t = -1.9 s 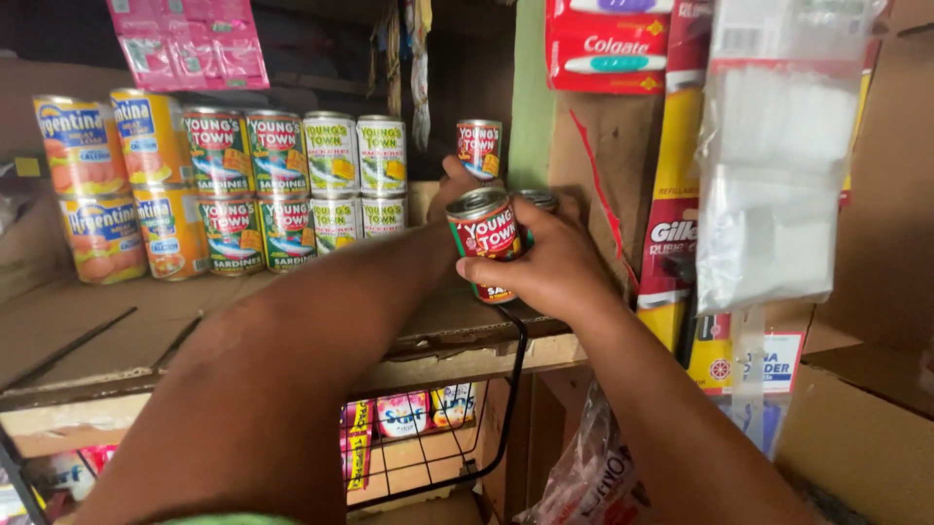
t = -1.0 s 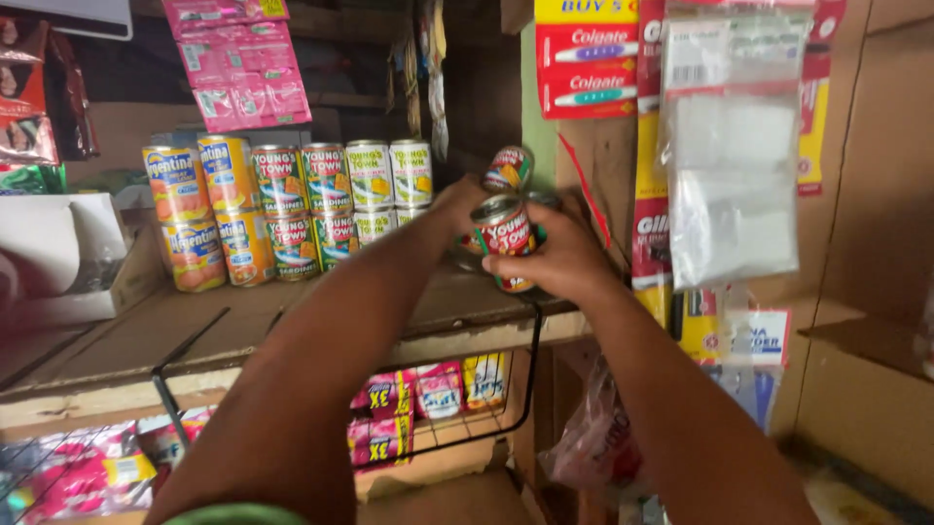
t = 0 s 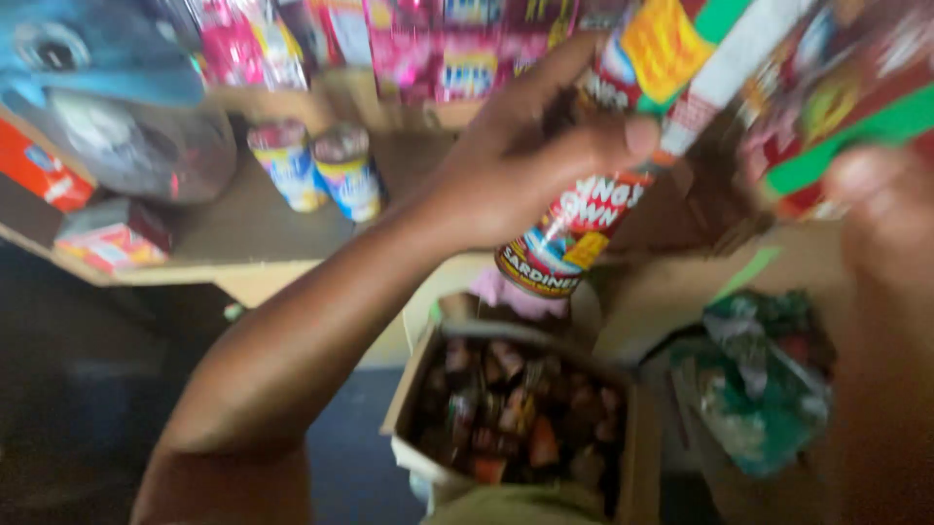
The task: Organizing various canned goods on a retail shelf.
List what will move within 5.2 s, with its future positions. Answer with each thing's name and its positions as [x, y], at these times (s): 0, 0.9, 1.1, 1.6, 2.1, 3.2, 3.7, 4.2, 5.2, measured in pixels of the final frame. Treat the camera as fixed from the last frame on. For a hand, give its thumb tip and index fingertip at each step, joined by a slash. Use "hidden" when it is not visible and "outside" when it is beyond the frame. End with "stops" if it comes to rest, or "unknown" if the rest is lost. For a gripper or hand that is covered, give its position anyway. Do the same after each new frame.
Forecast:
red Young's Town sardine can: [846, 146] [588, 402] [594, 403] [567, 379] hidden hidden hidden hidden hidden
red Young's Town sardine can: [870, 111] [619, 394] [621, 397] [605, 389] hidden hidden hidden hidden hidden
red Young's Town sardine can: [686, 61] [565, 368] [564, 384] hidden hidden hidden hidden hidden hidden
red Young's Town sardine can: [569, 229] [528, 376] [525, 375] [522, 372] hidden hidden hidden hidden hidden
left hand: [645, 145]/[659, 67] [565, 401]/[541, 374] [561, 411]/[536, 375] [531, 425]/[537, 405] [568, 385]/[569, 372] outside outside outside unknown
right hand: [805, 202]/[814, 102] [570, 425]/[601, 390] [572, 418]/[604, 386] [566, 446]/[573, 407] [573, 388]/[574, 365] outside outside outside outside

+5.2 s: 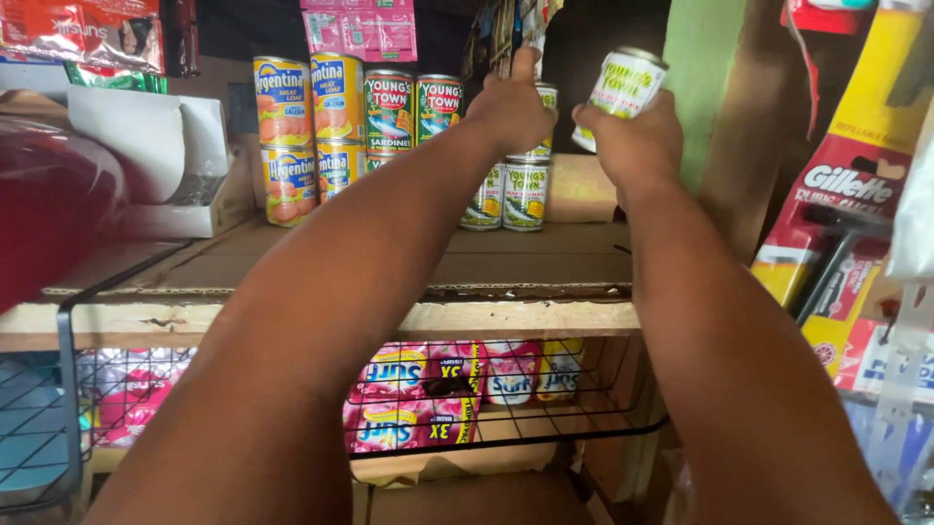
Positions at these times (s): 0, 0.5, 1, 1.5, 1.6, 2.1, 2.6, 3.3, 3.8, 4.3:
white Young's Town mackerel can: [619, 99] [590, 95] [554, 122] [564, 102] [598, 87] [618, 88] [615, 94] [611, 107] [571, 184] hidden
white Young's Town mackerel can: [537, 122] [525, 132] [509, 105] [617, 71] [651, 61] [686, 79] [682, 82] [677, 91] hidden hidden
white Young's Town mackerel can: [483, 197] [483, 197] [483, 197] [483, 197] [483, 197] [507, 204] [529, 211] [497, 217] [380, 339] hidden
white Young's Town mackerel can: [525, 195] [525, 195] [525, 195] [525, 195] [525, 195] [525, 195] [554, 203] [546, 219] [488, 322] outside
left hand: [559, 101]/[535, 36] [537, 119]/[529, 85] [526, 77]/[518, 60] [532, 48]/[537, 62] [522, 90]/[519, 92] [559, 182]/[529, 167] [574, 176]/[539, 153] [558, 204]/[510, 172] [522, 252]/[480, 193] outside
right hand: [580, 113]/[625, 102] [556, 108]/[582, 90] [530, 135]/[540, 106] [543, 107]/[550, 95] [570, 89]/[581, 80] [590, 87]/[610, 90] [588, 88]/[614, 97] [588, 94]/[604, 90] [626, 175]/[618, 195] unknown

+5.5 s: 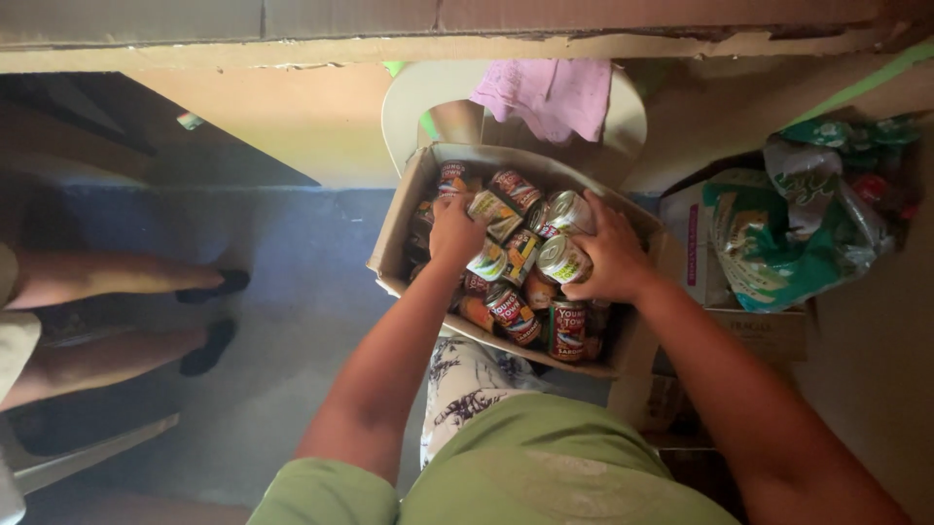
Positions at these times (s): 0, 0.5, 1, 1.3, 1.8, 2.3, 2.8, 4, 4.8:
white Young's Town mackerel can: [563, 260] [598, 239] [636, 215] [611, 221] [593, 223] [544, 226] [481, 168] hidden hidden
white Young's Town mackerel can: [569, 213] [586, 199] [600, 198] [600, 198] [614, 203] [600, 193] [600, 193] hidden hidden
white Young's Town mackerel can: [495, 214] [491, 210] [553, 181] [556, 178] [540, 163] [540, 163] [540, 163] hidden hidden
left hand: [484, 218]/[474, 195] [486, 220]/[480, 212] [536, 143]/[530, 144] [554, 172]/[543, 159] [544, 222]/[548, 178] [506, 243]/[510, 233] [460, 171]/[456, 164] unknown
right hand: [569, 292]/[570, 243] [594, 253]/[596, 206] [622, 234]/[646, 198] [608, 252]/[624, 191] [588, 260]/[591, 200] [536, 239]/[557, 206] [493, 187]/[510, 147] unknown

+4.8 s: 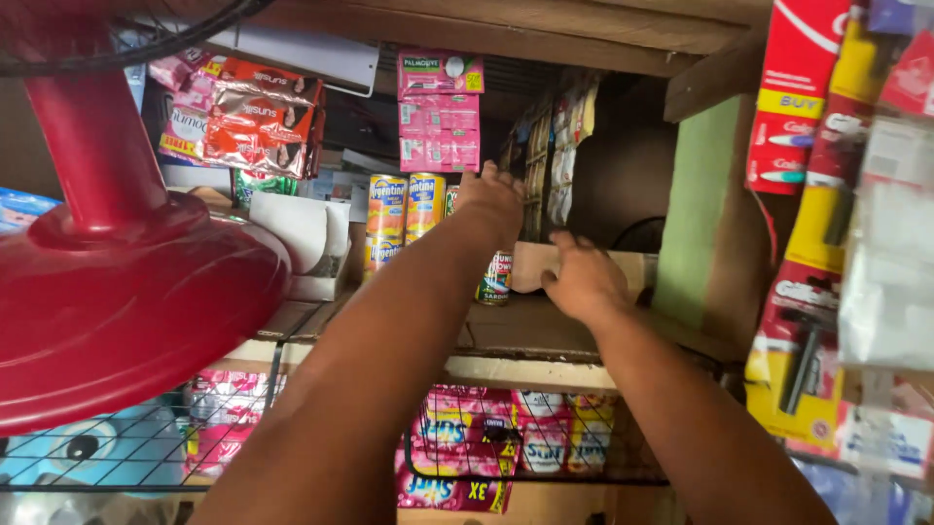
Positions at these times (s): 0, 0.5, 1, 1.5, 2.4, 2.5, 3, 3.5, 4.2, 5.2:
green Young's Town sardine can: [512, 232] [516, 229] [596, 225] [574, 256] [560, 290] [561, 294] [564, 291] [565, 290] [567, 287] outside
green Young's Town sardine can: [495, 277] [495, 277] [495, 277] [520, 284] hidden hidden hidden hidden hidden outside
green Young's Town sardine can: [454, 200] [454, 200] [454, 200] [454, 200] [475, 208] [477, 209] [488, 213] [461, 287] [473, 283] outside
green Young's Town sardine can: [483, 280] [483, 280] [483, 280] [483, 280] [483, 280] [483, 280] [483, 280] [483, 280] [518, 287] outside
left hand: [509, 223]/[516, 182] [513, 205]/[523, 180] [537, 216]/[535, 215] [524, 255]/[516, 241] [497, 231]/[484, 181] [499, 229]/[487, 177] [513, 196]/[505, 162] [478, 275]/[470, 265] [516, 281]/[518, 243] outside
right hand: [545, 274]/[558, 235] [531, 267]/[561, 232] [568, 251]/[604, 236] [554, 266]/[564, 241] [545, 312]/[546, 279] [546, 314]/[550, 282] [547, 311]/[554, 279] [546, 310]/[555, 282] [551, 310]/[560, 279] outside

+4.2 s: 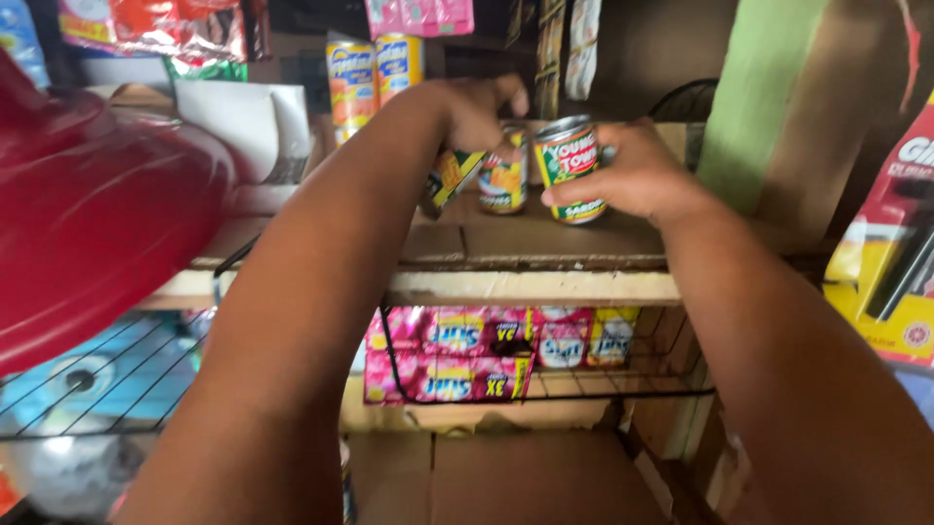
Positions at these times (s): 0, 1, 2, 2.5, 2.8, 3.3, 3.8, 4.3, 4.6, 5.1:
green Young's Town sardine can: [571, 171] outside outside outside outside outside outside hidden hidden hidden
green Young's Town sardine can: [452, 175] outside outside outside outside outside outside hidden hidden hidden
green Young's Town sardine can: [504, 172] outside outside outside outside outside outside hidden hidden hidden
left hand: [510, 170]/[511, 121] outside outside outside outside outside outside outside outside [562, 227]/[578, 134]
right hand: [552, 203]/[563, 164] outside outside outside outside outside outside outside outside [585, 283]/[584, 247]

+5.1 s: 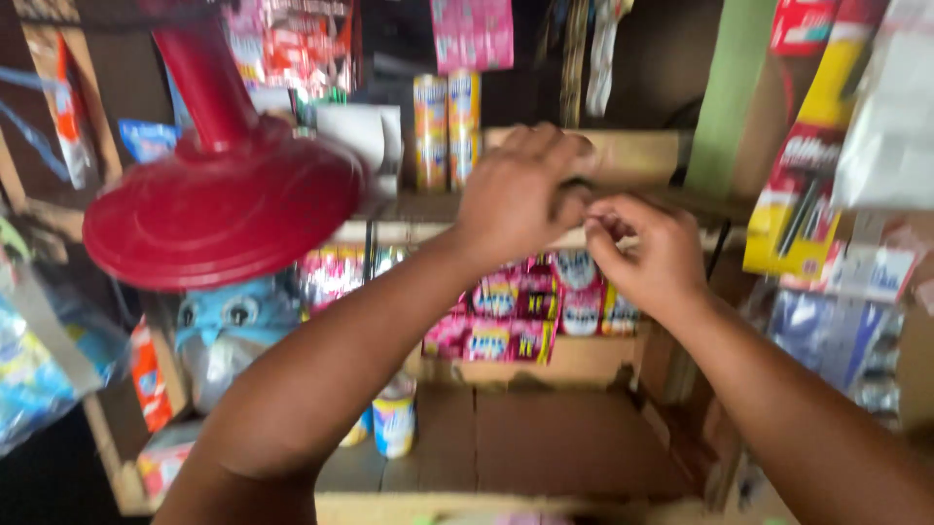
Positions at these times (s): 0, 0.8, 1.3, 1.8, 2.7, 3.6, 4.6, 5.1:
yellow Argentina meat loaf can: [464, 101] [492, 82] [503, 74] [582, 121] [555, 156] [548, 161] [557, 155] [604, 108]
yellow Argentina meat loaf can: [464, 157] [464, 157] [464, 157] [464, 157] [579, 121] [577, 119] [589, 115] [661, 92]
yellow Argentina meat loaf can: [430, 106] [430, 106] [430, 106] [430, 106] [430, 106] [457, 112] [480, 161] [538, 113]
yellow Argentina meat loaf can: [432, 163] [432, 163] [432, 163] [432, 163] [432, 163] [432, 163] [455, 172] [475, 155]
left hand: [577, 196]/[583, 154] [481, 92]/[482, 57] [499, 29]/[503, 8] [542, 81]/[535, 78] [572, 108]/[569, 106] [463, 79]/[443, 38] [475, 145]/[473, 129] [525, 109]/[524, 77]
right hand: [591, 227]/[590, 209] [543, 172]/[552, 153] [548, 152]/[569, 118] [573, 160]/[605, 115] [544, 168]/[544, 160] [538, 185]/[553, 151] [544, 181]/[561, 149] [575, 126]/[599, 98]

